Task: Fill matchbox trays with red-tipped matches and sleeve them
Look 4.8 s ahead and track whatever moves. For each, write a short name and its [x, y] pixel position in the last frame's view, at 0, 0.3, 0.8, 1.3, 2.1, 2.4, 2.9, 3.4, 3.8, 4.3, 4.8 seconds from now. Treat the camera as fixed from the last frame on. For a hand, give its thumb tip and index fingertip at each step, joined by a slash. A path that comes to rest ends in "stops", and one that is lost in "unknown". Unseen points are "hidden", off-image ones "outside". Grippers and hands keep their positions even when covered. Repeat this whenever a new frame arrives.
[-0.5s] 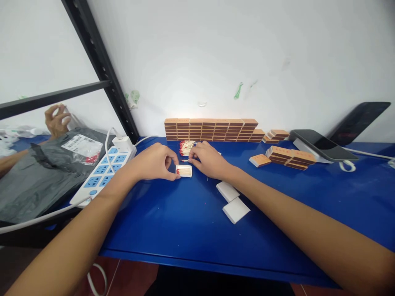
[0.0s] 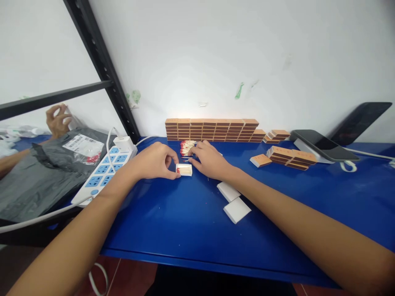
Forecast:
white matchbox tray with matches: [184, 169] [184, 170] [183, 168] [185, 166] [183, 167] [183, 167] [183, 167] [183, 167] [182, 171] [181, 177] [180, 178]
red-tipped match: hidden hidden hidden hidden hidden [190, 157] [187, 160] [183, 165] hidden hidden hidden
left hand: [178, 176]/[176, 169] [178, 176]/[176, 169] [177, 175]/[176, 168] [180, 172]/[176, 165] [178, 174]/[176, 166] [178, 174]/[176, 167] [177, 173]/[175, 166] [179, 173]/[176, 166] [178, 179]/[174, 171] [177, 185]/[174, 176] [175, 185]/[172, 178]
right hand: [190, 159]/[189, 157] [189, 158]/[189, 157] [190, 157]/[192, 161] [186, 161]/[188, 165] [191, 156]/[188, 156] [191, 156]/[190, 158] [192, 157]/[193, 160] [186, 162]/[187, 166] [183, 158]/[184, 162] [180, 160]/[182, 164] [178, 159]/[180, 161]

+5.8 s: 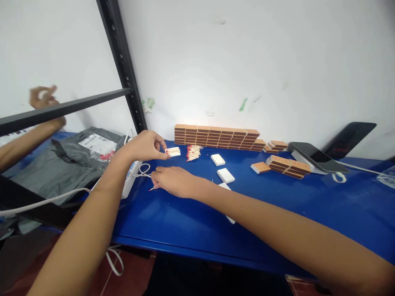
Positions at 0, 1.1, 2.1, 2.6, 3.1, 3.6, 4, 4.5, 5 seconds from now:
white matchbox tray with matches: [173, 152] [178, 162] [183, 165] [188, 168] stops
red-tipped match: [153, 189] [193, 171] [190, 164] [188, 167] hidden hidden hidden hidden hidden
left hand: [169, 158]/[165, 154] [173, 167]/[170, 162] [178, 170]/[175, 165] [183, 173]/[181, 166] [182, 175]/[179, 168] [182, 175]/[178, 169] [181, 174]/[178, 168] [180, 175]/[176, 169] [183, 175]/[179, 168]
right hand: [154, 187]/[159, 188] [200, 162]/[199, 164] [195, 162]/[198, 165] [192, 166]/[193, 167] [195, 159]/[197, 163] [197, 161]/[198, 161] [198, 165]/[199, 166] [201, 166]/[202, 168] [194, 163]/[196, 166]

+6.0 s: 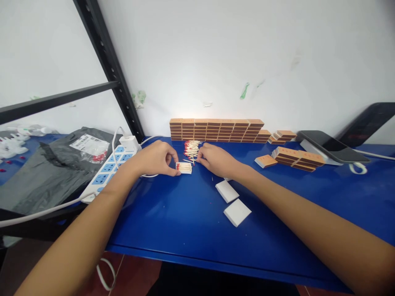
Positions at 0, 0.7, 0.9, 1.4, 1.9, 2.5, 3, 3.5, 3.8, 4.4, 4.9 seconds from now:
red-tipped match: hidden hidden hidden hidden hidden hidden [193, 157] [191, 160] [187, 160] [183, 164] hidden
right hand: [198, 159]/[200, 161] [202, 150]/[205, 150] [200, 154]/[202, 156] [198, 162]/[198, 161] [200, 159]/[200, 163] [189, 159]/[190, 160] [195, 158]/[195, 157] [196, 158]/[197, 160] [193, 158]/[194, 161] [188, 165]/[191, 169] [199, 156]/[201, 159]

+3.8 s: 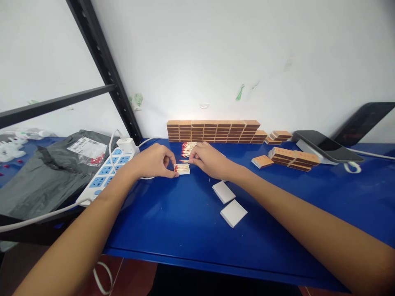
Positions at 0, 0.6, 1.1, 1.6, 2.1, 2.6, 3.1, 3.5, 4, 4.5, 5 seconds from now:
red-tipped match: hidden hidden [191, 158] [189, 158] [189, 158] [188, 160] [182, 164] hidden hidden hidden hidden
right hand: [190, 160]/[191, 162] [186, 166]/[188, 170] [197, 157]/[198, 160] [193, 157]/[191, 157] [193, 157]/[192, 159] [192, 156]/[194, 159] [186, 163]/[187, 165] [188, 164]/[190, 168] stops

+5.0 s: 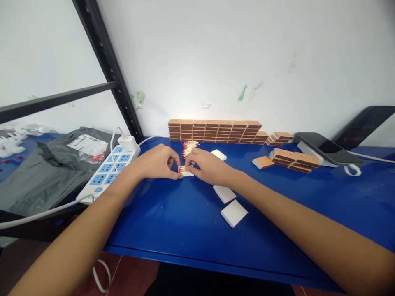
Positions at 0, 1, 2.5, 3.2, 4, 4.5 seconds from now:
white matchbox tray with matches: [186, 171] [190, 166] stops
orange matchbox sleeve: [283, 135] [283, 135] [282, 133] [277, 136] [252, 152] [247, 153]
small stack of orange matchbox sleeves: [280, 141] hidden [278, 138] [275, 141] [248, 159] [241, 159]
left hand: [181, 177]/[178, 170] [186, 173]/[183, 167] stops
right hand: [188, 166]/[188, 169] [265, 160]/[259, 152] [279, 144]/[278, 134] [270, 146]/[273, 136] [243, 163]/[245, 158] [240, 165]/[241, 156]

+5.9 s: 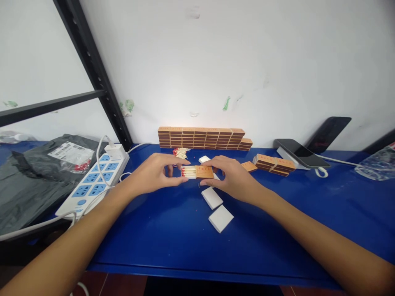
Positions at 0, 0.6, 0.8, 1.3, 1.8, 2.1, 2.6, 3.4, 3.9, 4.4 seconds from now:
white matchbox tray with matches: [189, 172] [189, 173] [189, 172] [188, 171] [189, 170] [188, 171] [188, 170] [185, 190] hidden hidden
orange matchbox sleeve: [204, 171] [204, 170] [205, 170] [204, 171] [206, 168] [204, 170] [204, 169] [196, 187] [253, 158] [245, 160]
left hand: [187, 179]/[191, 167] [190, 176]/[199, 169] [190, 176]/[198, 170] [191, 177]/[194, 165] [187, 165]/[183, 165] [188, 167]/[183, 170] [190, 166]/[188, 167] [190, 189]/[195, 180] [188, 173]/[185, 171] [187, 173]/[185, 171]
right hand: [199, 183]/[200, 172] [200, 183]/[200, 170] [200, 182]/[201, 170] [200, 182]/[201, 169] [201, 180]/[202, 166] [199, 181]/[199, 167] [200, 179]/[200, 165] [191, 202]/[187, 177] [251, 166]/[248, 155] [246, 168]/[242, 159]

